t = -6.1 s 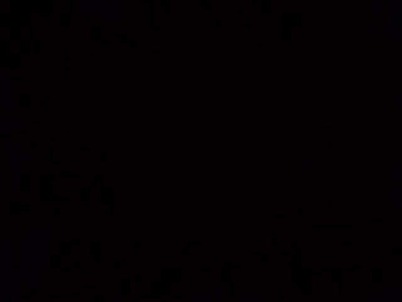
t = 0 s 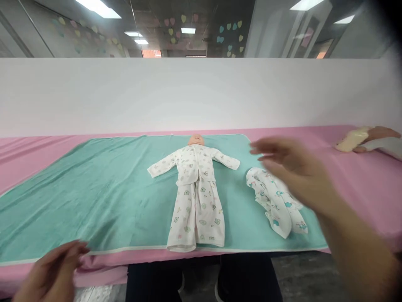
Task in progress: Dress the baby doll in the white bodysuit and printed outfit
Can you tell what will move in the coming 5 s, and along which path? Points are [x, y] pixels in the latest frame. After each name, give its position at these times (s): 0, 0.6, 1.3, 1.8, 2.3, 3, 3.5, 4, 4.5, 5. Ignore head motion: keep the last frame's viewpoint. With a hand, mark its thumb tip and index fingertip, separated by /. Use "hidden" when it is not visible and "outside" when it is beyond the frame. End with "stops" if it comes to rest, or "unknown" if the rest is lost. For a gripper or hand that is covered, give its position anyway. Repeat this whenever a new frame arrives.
white baby shirt with teal print: [270, 197] [270, 175] [252, 180] stops
white baby pants with teal print: [290, 214] [275, 198] [283, 197] stops

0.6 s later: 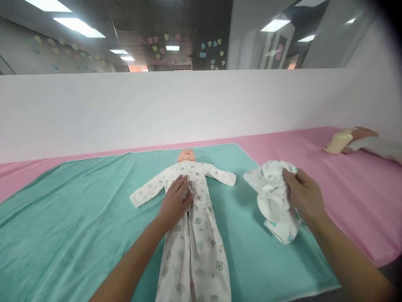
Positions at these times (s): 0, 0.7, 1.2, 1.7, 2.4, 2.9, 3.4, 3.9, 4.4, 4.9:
white baby shirt with pale green print: [190, 180] [190, 180] [189, 185] stops
white baby shirt with teal print: [272, 191] [254, 199] [255, 204] stops
white baby pants with teal print: [283, 220] [294, 221] stops
left hand: [192, 195]/[193, 184] [175, 193]/[176, 183] [180, 175]/[183, 167] [181, 174]/[187, 163] [181, 180]/[189, 174] stops
right hand: [285, 175]/[284, 181] [271, 179]/[275, 174] [189, 170]/[194, 172] [191, 161]/[191, 168] [191, 177]/[196, 183] [192, 179]/[193, 181] [193, 179]/[192, 181] [194, 181]/[191, 181] [191, 179]/[190, 179] [193, 178]/[193, 181]

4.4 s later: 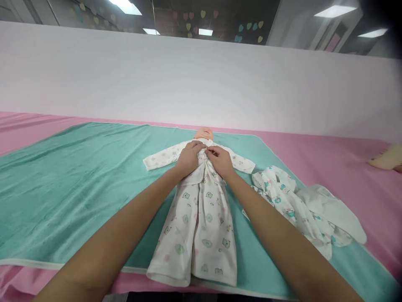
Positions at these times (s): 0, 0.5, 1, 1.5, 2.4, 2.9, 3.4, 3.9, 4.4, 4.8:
white baby shirt with pale green print: [203, 164] [203, 164] [203, 158] [204, 159] [204, 154] [201, 155] [189, 156] [209, 154] stops
left hand: [196, 154]/[207, 148] [195, 154]/[207, 148] [196, 160]/[205, 160] [201, 166]/[206, 161] [172, 155]/[173, 153] [166, 154]/[167, 148] [173, 158]/[171, 147] [172, 158]/[170, 146] [172, 155]/[164, 146] [171, 153]/[167, 147]
right hand: [208, 151]/[205, 152] [210, 151]/[209, 154] [204, 163]/[212, 165] [208, 167]/[211, 172] unknown

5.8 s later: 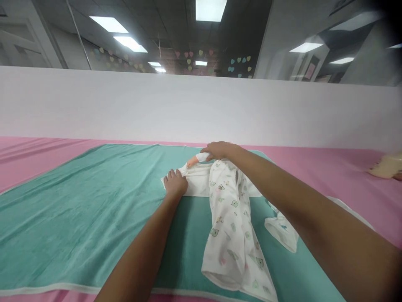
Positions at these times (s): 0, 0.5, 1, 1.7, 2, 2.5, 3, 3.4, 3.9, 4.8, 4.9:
baby doll with white cloth body: [226, 174] [215, 180] [216, 179] [232, 176] [226, 177] [219, 176] [212, 176] [211, 174] [218, 177] [224, 178] [224, 178]
white baby shirt with pale green print: [204, 180] [225, 171] [231, 171] [246, 179] [248, 178] [247, 176] [245, 178] [238, 178] [234, 178] [223, 179] [223, 179]
white baby pants with pale green print: [231, 228] [231, 228] [231, 228] [231, 228] [231, 228] [231, 228] [231, 228] [231, 228] [231, 228] [219, 227] [219, 234]
left hand: [183, 176]/[177, 169] [182, 176]/[183, 164] [184, 177]/[184, 165] [226, 174]/[223, 165] [242, 174]/[237, 171] [230, 173]/[232, 164] [239, 170]/[239, 170] [238, 162]/[236, 158] [253, 173]/[249, 166] [209, 182]/[203, 173] [210, 184]/[204, 179]
right hand: [207, 160]/[203, 154] [188, 173]/[189, 168] [200, 163]/[200, 159] [251, 176]/[250, 172] [255, 171]/[253, 172] [264, 168]/[262, 171] stops

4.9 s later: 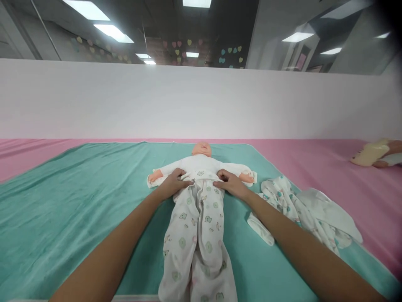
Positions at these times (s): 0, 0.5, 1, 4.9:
white baby pants with pale green print: [197, 235] [200, 241] [211, 227] [138, 233]
left hand: [192, 182]/[187, 177] [183, 208]/[186, 190] [193, 203]/[190, 198] unknown
right hand: [215, 183]/[220, 180] [219, 200]/[218, 190] [226, 189]/[226, 185] unknown

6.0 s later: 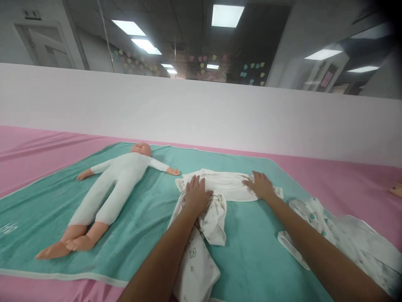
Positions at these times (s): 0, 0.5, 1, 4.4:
white baby shirt with pale green print: [227, 185] [231, 195] [231, 219] hidden
white baby pants with pale green print: [202, 235] [208, 240] [270, 268] hidden
white baby shirt with teal print: [309, 222] [309, 222] [309, 222] [234, 189]
left hand: [211, 192]/[206, 181] [202, 185]/[199, 186] [241, 189]/[228, 171] [211, 177]/[219, 176]
right hand: [243, 180]/[246, 174] [256, 190]/[246, 189] [237, 201]/[235, 185] unknown

